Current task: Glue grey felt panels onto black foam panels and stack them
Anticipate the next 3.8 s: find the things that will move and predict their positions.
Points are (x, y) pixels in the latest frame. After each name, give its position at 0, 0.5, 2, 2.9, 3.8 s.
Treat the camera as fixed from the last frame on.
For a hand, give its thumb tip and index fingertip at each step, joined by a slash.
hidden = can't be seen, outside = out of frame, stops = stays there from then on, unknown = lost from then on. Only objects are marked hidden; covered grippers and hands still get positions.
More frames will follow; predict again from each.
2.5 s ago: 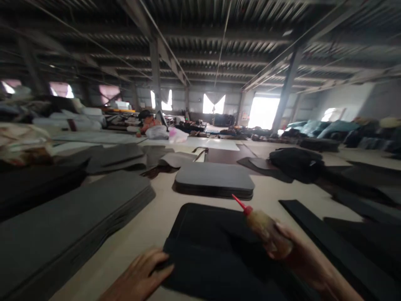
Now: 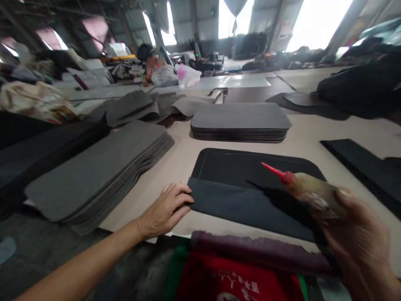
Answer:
glue bottle with red nozzle: (311, 194) (329, 192) outside outside outside
left hand: (187, 205)/(193, 204) (224, 223)/(232, 215) (283, 256)/(288, 240) (317, 274)/(339, 247) (353, 289)/(380, 269)
right hand: (339, 195)/(326, 188) (354, 195)/(342, 189) outside outside outside

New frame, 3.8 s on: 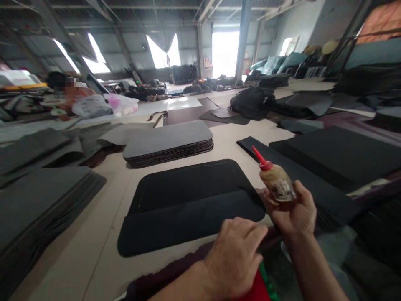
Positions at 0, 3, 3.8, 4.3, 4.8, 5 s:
glue bottle with red nozzle: (276, 181) (255, 155) stops
left hand: (259, 253)/(266, 227) (126, 225)/(126, 214) (127, 225)/(121, 227) (122, 234)/(119, 239) (89, 243)/(80, 249) (113, 233)/(104, 229)
right hand: (295, 183)/(283, 178) (251, 166)/(262, 154) (253, 193)/(253, 191) (262, 198)/(263, 200) (278, 193)/(282, 190) (260, 190)/(264, 185)

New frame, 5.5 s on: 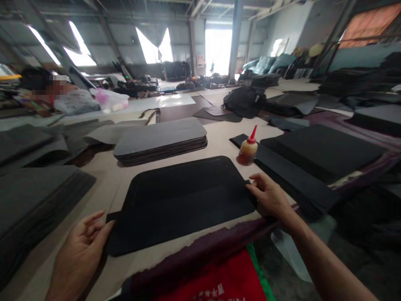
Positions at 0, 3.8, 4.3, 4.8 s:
long dark fabric strip: (185, 217) (203, 212) (204, 216) (195, 215)
left hand: (116, 220)/(106, 211) (116, 227)/(112, 217) (114, 228)/(115, 216) (138, 227)/(140, 216)

